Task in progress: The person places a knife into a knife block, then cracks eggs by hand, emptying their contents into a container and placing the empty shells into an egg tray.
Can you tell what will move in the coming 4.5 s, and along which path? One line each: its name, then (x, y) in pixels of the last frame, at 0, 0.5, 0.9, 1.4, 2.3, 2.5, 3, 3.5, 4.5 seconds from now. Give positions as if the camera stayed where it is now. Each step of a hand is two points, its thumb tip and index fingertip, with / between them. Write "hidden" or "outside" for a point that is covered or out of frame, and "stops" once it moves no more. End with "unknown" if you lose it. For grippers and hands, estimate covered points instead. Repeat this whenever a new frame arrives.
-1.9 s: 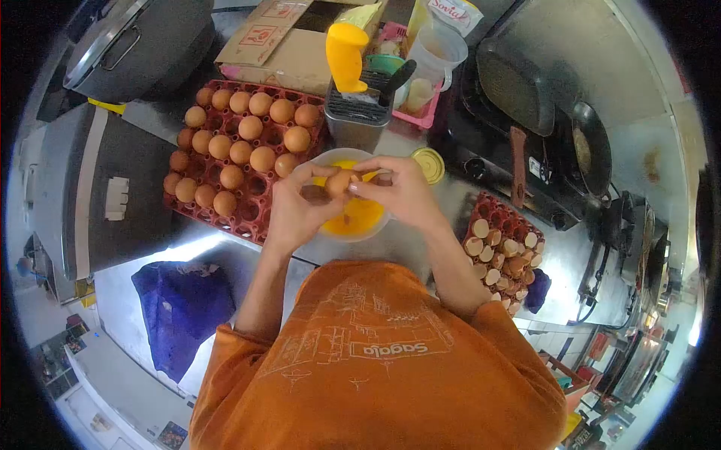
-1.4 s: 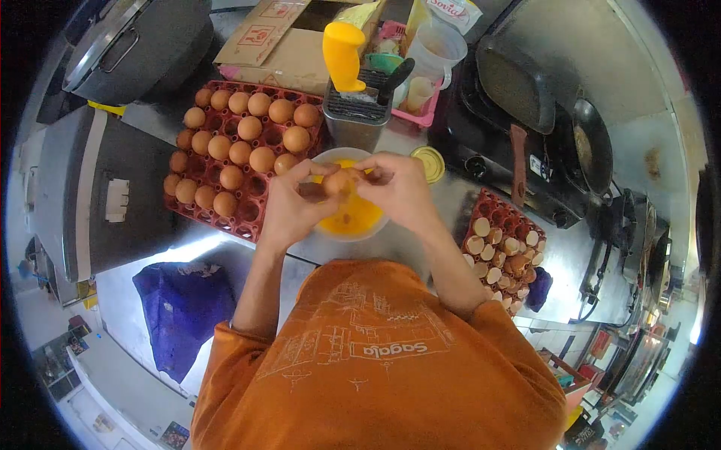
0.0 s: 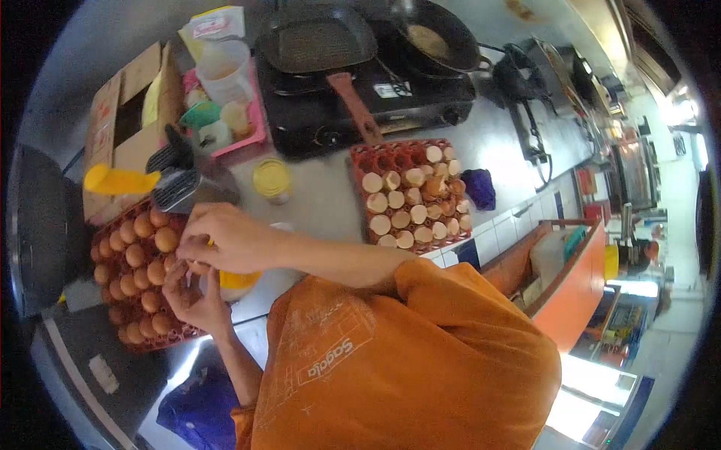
brown egg: (197, 265) (404, 184) hidden hidden hidden hidden hidden hidden hidden
brown egg: (152, 301) (152, 301) (152, 301) (152, 301) (152, 301) (152, 301) (141, 304) (223, 236) (232, 245)
left hand: (211, 266)/(180, 263) (195, 272)/(174, 265) (198, 276)/(179, 269) (198, 280)/(185, 275) (174, 298)/(163, 294) (154, 324)/(145, 323) (151, 345)/(142, 351) (186, 293)/(172, 290) (223, 270)/(203, 252)
right hand: (195, 271)/(198, 252) (392, 186)/(393, 174) (239, 272)/(237, 269) (245, 265)/(246, 261) (362, 193)/(363, 180) (381, 185)/(380, 181) (150, 310)/(152, 307) (225, 267)/(207, 244) (237, 258)/(212, 232)

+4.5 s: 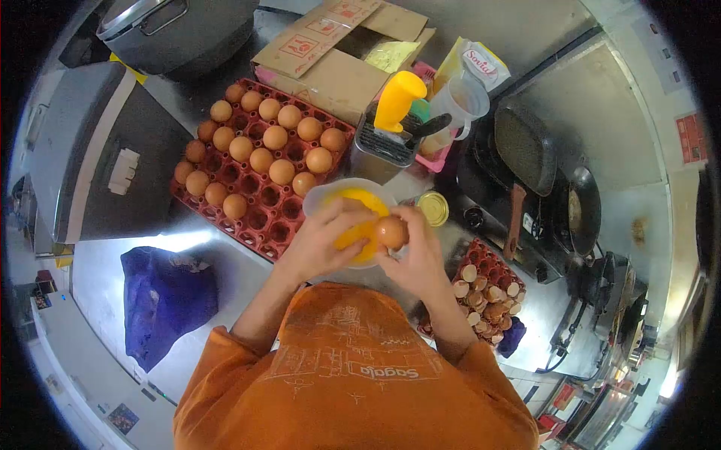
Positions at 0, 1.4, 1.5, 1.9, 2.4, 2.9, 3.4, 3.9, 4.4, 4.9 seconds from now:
brown egg: (391, 232) (366, 217) (363, 214) (383, 231) (501, 298) hidden hidden hidden hidden hidden
brown egg: (234, 206) (234, 206) (234, 206) (234, 206) (234, 207) (234, 209) (391, 230) (394, 242) (395, 241) (381, 229)
left hand: (363, 239)/(372, 215) (345, 231)/(355, 212) (354, 233)/(351, 205) (377, 254)/(377, 221) (279, 203)/(273, 183) (229, 222)/(234, 200) (363, 250)/(354, 197) (355, 226)/(363, 214) (354, 226)/(364, 212) (362, 251)/(366, 218)
right hand: (382, 242)/(391, 210) (378, 236)/(386, 212) (370, 241)/(385, 213) (373, 256)/(388, 213) (493, 301)/(511, 289) (428, 253)/(439, 232) (378, 239)/(386, 214) (378, 255)/(383, 234) (377, 254)/(386, 232) (374, 243)/(379, 209)

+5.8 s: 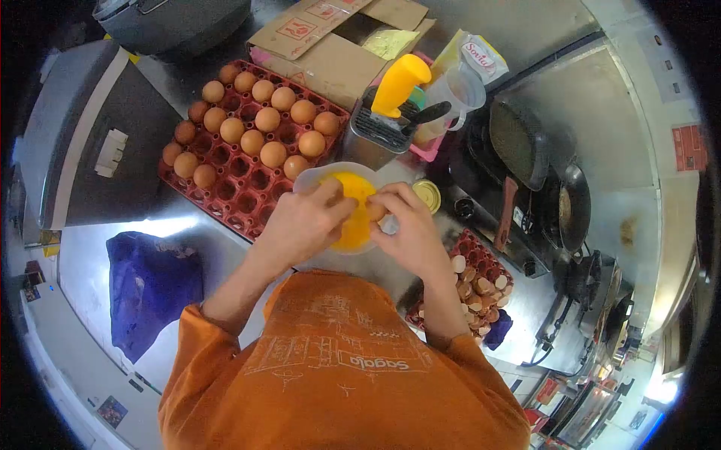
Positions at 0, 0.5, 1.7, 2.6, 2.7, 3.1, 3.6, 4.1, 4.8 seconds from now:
brown egg: (360, 209) (364, 209) (488, 283) hidden hidden hidden hidden hidden hidden
brown egg: (274, 154) (274, 154) (274, 154) (274, 154) (274, 154) (274, 154) (274, 154) (270, 154) (391, 230)
left hand: (335, 225)/(343, 210) (356, 234)/(353, 197) (375, 234)/(379, 227) (408, 249)/(422, 234) (393, 241)/(405, 225) (274, 176)/(270, 159) (231, 210)/(242, 185) (270, 169)/(280, 143) (354, 211)/(359, 192)
right hand: (375, 230)/(373, 204) (361, 233)/(378, 202) (483, 289)/(500, 279) (504, 280)/(507, 279) (499, 281)/(501, 280) (497, 273)/(500, 274) (428, 247)/(434, 244) (399, 239)/(407, 225) (376, 239)/(388, 213)

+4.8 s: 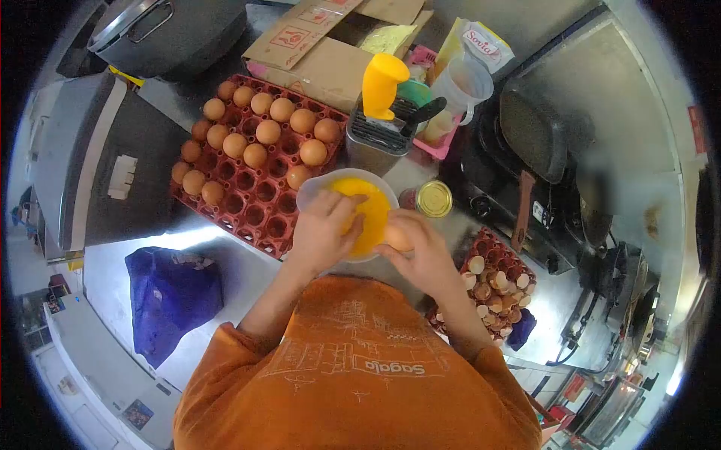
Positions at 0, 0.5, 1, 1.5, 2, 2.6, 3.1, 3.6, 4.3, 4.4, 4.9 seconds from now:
brown egg: (399, 235) (397, 236) (370, 212) (367, 209) (369, 209) (348, 211) (480, 277) hidden hidden hidden hidden
left hand: (358, 219)/(361, 199) (356, 218)/(361, 199) (358, 231)/(363, 204) (364, 229)/(366, 197) (351, 228)/(354, 201) (342, 225)/(335, 195) (386, 253)/(398, 213) (252, 177)/(253, 151) (245, 173)/(261, 152) (246, 172)/(261, 155) (245, 160)/(251, 132)
right hand: (381, 246)/(392, 219) (377, 251)/(386, 226) (369, 233)/(376, 197) (369, 229)/(375, 200) (380, 228)/(381, 205) (365, 240)/(382, 212) (470, 286)/(492, 269) (520, 305)/(534, 298) (398, 254)/(407, 229) stops

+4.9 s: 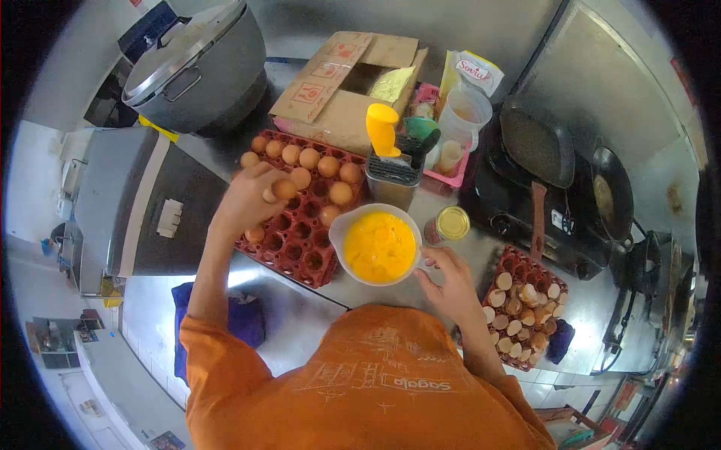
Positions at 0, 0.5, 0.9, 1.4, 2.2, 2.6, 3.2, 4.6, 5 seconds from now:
brown egg: (284, 189) (426, 248) (417, 254) (419, 254) (397, 247) (383, 247) (403, 248) (523, 301) (526, 289)
left hand: (281, 201)/(284, 178) (376, 252)/(371, 217) (378, 250)/(383, 235) (378, 252)/(382, 236) (386, 267)/(390, 236) (382, 261)/(382, 235) (361, 260)/(372, 243) (379, 250)/(380, 231) (360, 238)/(365, 223)
right hand: (418, 274)/(422, 249) (405, 251)/(417, 237) (398, 272)/(407, 253) (400, 268)/(408, 249) (394, 264)/(396, 230) (393, 258)/(390, 236) (406, 259)/(401, 242) (521, 314)/(535, 295) (515, 289)/(527, 270)

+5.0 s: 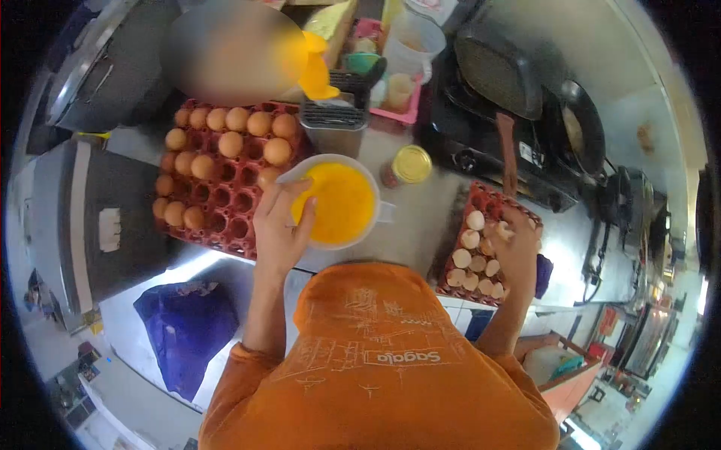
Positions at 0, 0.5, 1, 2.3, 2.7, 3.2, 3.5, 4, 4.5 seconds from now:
brown egg: (277, 152) (268, 147) (379, 193) (343, 205) (338, 200) (341, 195) (326, 201) (489, 241) (491, 236)
left hand: (306, 201)/(308, 183) (248, 217)/(248, 187) (295, 215)/(296, 201) (335, 234)/(328, 201) (336, 226)/(327, 193) (318, 221)/(331, 201) (331, 218)/(305, 192) (320, 215)/(307, 187) (275, 179)/(260, 164)
right hand: (491, 231)/(502, 210) (271, 159)/(261, 149) (356, 216)/(355, 189) (355, 220)/(342, 190) (352, 214)/(338, 183) (361, 208)/(351, 193) (343, 219)/(348, 190) (479, 255)/(487, 229) (486, 239)/(496, 220)

